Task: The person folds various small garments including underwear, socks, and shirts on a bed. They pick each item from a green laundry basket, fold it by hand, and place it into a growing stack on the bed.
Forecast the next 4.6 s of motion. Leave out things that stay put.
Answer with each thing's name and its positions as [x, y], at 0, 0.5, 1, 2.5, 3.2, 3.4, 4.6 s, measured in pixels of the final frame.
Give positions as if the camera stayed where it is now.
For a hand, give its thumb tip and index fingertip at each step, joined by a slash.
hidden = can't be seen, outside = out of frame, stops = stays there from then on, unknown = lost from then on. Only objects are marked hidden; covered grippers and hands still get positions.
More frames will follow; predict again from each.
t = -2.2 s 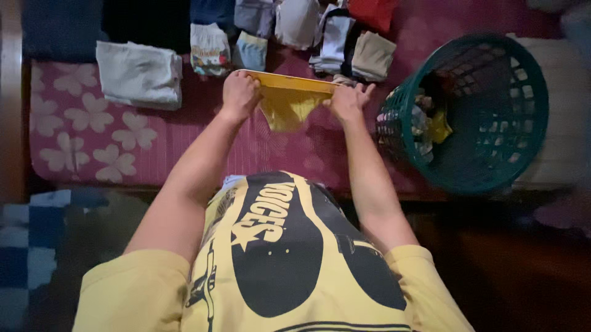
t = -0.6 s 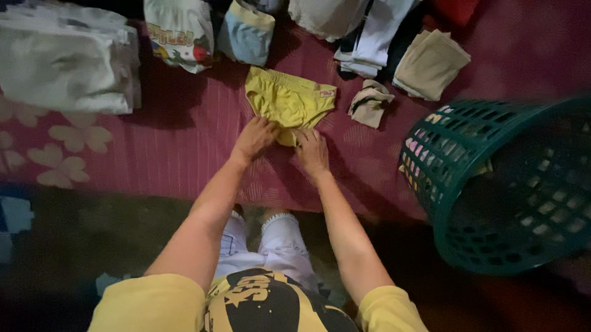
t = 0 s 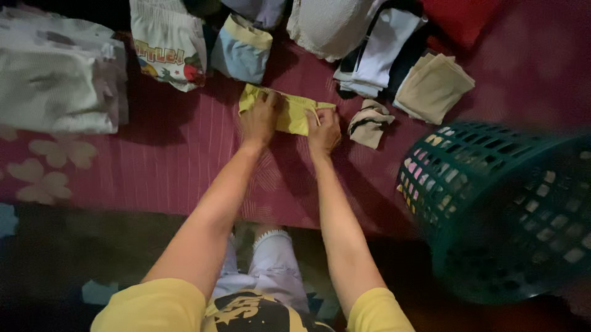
pale yellow briefs: [289, 113] [285, 102] [287, 104] [191, 47] [185, 22] [137, 25] [165, 37]
left hand: [277, 104]/[272, 93] [282, 100]/[253, 89] [265, 89]/[260, 88] [125, 21]/[116, 15] [194, 42]/[169, 16] [217, 68]/[186, 40] [454, 199]/[462, 191]
right hand: [307, 110]/[321, 111] [296, 108]/[308, 99] [294, 99]/[313, 95] [188, 40]/[192, 35] [206, 57]/[223, 43] [266, 104]/[274, 92] [452, 178]/[457, 175]

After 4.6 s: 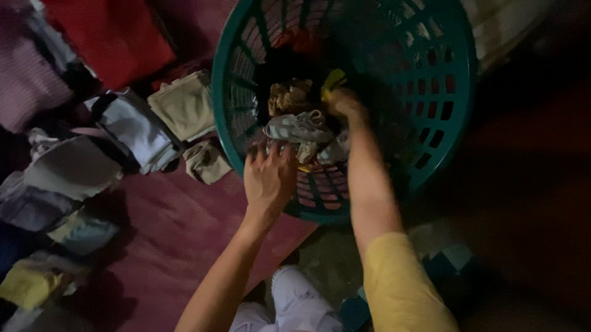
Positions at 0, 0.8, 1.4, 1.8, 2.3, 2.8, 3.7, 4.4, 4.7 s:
bright yellow briefs with striped waistband: [332, 85] outside [86, 330] [141, 278] [162, 256] [163, 243] [138, 288] [126, 295] [80, 283]
left hand: [289, 159]/[287, 145] outside/[100, 319] outside/[55, 328] [148, 307]/[148, 296] [142, 275]/[137, 275] [172, 231]/[159, 221] [160, 274]/[142, 253] [147, 272]/[143, 265] [116, 266]/[85, 272]
right hand: [330, 102]/[335, 93] [117, 318]/[86, 320] [128, 274]/[111, 276] [203, 242]/[198, 243] [205, 210]/[207, 204] [194, 221]/[190, 200] [154, 272]/[151, 267] [145, 267]/[143, 260] [121, 239]/[117, 232]

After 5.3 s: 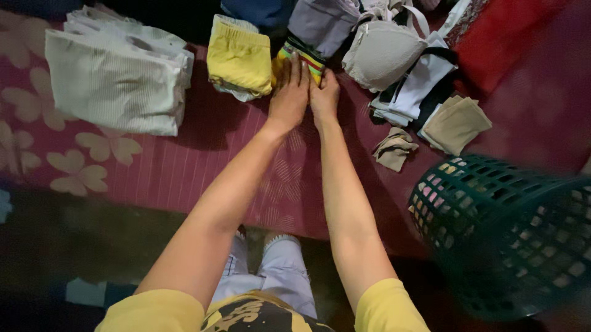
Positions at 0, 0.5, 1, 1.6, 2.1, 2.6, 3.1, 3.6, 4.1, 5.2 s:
bright yellow briefs with striped waistband: [300, 65] [320, 112] [271, 84] [247, 37] [233, 34] [219, 39] outside stops
gray briefs with black and red waistband: hidden hidden hidden hidden hidden hidden hidden hidden [467, 215] [298, 161]
white and mint green underwear: hidden hidden hidden hidden hidden hidden [489, 216] [443, 185] [476, 235] [358, 164]
bunch of brown and cream garments: hidden hidden hidden hidden hidden hidden [439, 156] [439, 156] [480, 221] [338, 182]
left hand: [300, 88]/[302, 58] [263, 78]/[232, 35] [253, 75]/[244, 46] [239, 32]/outside [252, 26]/outside [258, 46]/outside [458, 201]/[489, 197] [475, 232]/[501, 230] [477, 231]/[508, 222] [300, 160]/[287, 155]
right hand: [309, 74]/[313, 66] [335, 124]/[336, 109] [293, 99]/[294, 77] [251, 45]/[270, 10] [245, 54]/[281, 32] [282, 80]/[301, 54] [481, 233]/[479, 223] [442, 183]/[473, 184] [468, 240]/[481, 241] [357, 169]/[354, 166]

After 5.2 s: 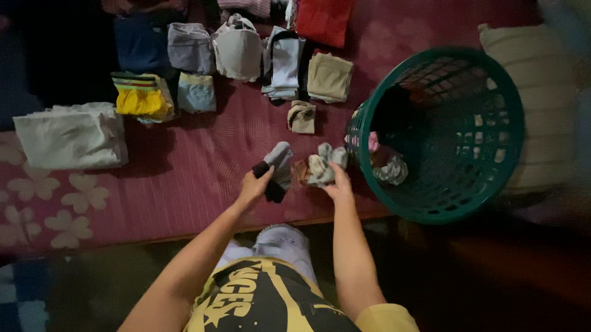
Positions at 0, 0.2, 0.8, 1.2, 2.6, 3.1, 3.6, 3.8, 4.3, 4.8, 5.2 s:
gray briefs with black and red waistband: [275, 171] [270, 177] [244, 184] [237, 175] [242, 182] [232, 171] [214, 145] [223, 175] [232, 182] [237, 191] [235, 174]
white and mint green underwear: [331, 159] [314, 152] [296, 167] stops
bunch of brown and cream garments: [308, 172] [326, 172] [313, 185] stops
left hand: [273, 168]/[267, 171] [265, 169]/[257, 166] [237, 180]/[230, 170] [182, 188]/[173, 172] [137, 170]/[127, 153] [132, 165]/[117, 155] [127, 175]/[119, 164] [162, 208]/[154, 201] [189, 227]/[182, 213] [226, 161]/[225, 159] [218, 160]/[219, 139]
right hand: [329, 161]/[329, 162] [313, 159]/[325, 154] [263, 162]/[257, 157] [297, 156]/[300, 147] [324, 156]/[327, 153] [330, 162]/[326, 157] [315, 158]/[309, 148] [298, 192]/[290, 183] [299, 201]/[297, 197] [242, 168]/[246, 165] [251, 152]/[257, 143]

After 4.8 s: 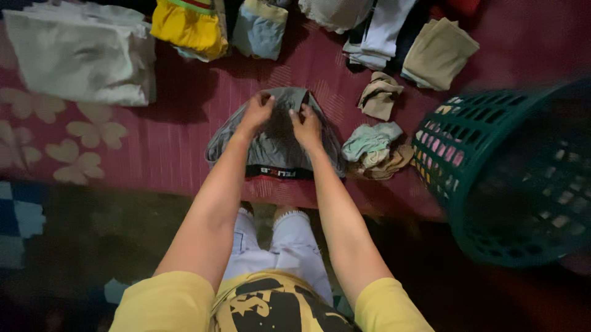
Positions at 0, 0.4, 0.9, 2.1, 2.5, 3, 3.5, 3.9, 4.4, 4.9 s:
gray briefs with black and red waistband: [279, 136] [284, 120] [276, 105] [286, 100] [291, 96] [283, 103] [298, 118] [308, 105] [305, 109] [302, 115]
left hand: [274, 96]/[271, 92] [269, 94]/[279, 66] [248, 144]/[255, 129] [224, 74]/[218, 67] [267, 86]/[245, 57] [295, 99]/[302, 94] [285, 98]/[272, 52] [271, 112]/[285, 102] [281, 155]/[291, 119] [290, 141]/[297, 129]
right hand: [293, 111]/[298, 108] [308, 93]/[318, 83] [297, 161]/[304, 145] [346, 93]/[351, 83] [328, 89]/[348, 70] [306, 108]/[335, 87] [308, 102]/[307, 112] [330, 99]/[326, 94] [311, 113]/[312, 110] [325, 109]/[336, 95]

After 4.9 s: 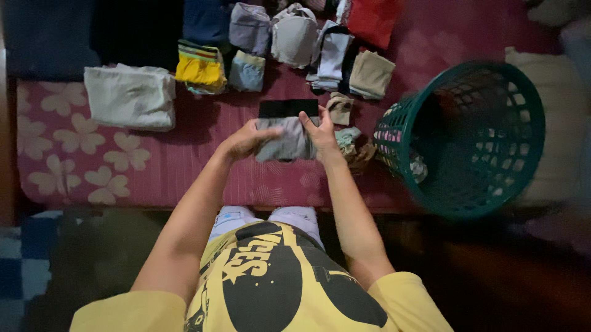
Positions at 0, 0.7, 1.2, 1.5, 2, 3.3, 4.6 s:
gray briefs with black and red waistband: [287, 132] [331, 116] [379, 74] [370, 81] stops
white and mint green underwear: [348, 139] [348, 139] [348, 139] [348, 139] [348, 139] [284, 74] [270, 76]
left hand: [280, 132]/[284, 127] [293, 147]/[290, 126] [292, 139]/[284, 125] [294, 140]/[288, 128] [303, 140]/[298, 126] [267, 87]/[260, 83] [235, 70]/[235, 70]
right hand: [303, 113]/[310, 106] [345, 114]/[348, 107] [394, 72]/[410, 73] [371, 69]/[385, 56] [355, 105]/[366, 97] [307, 59]/[309, 55] [301, 95]/[302, 91]

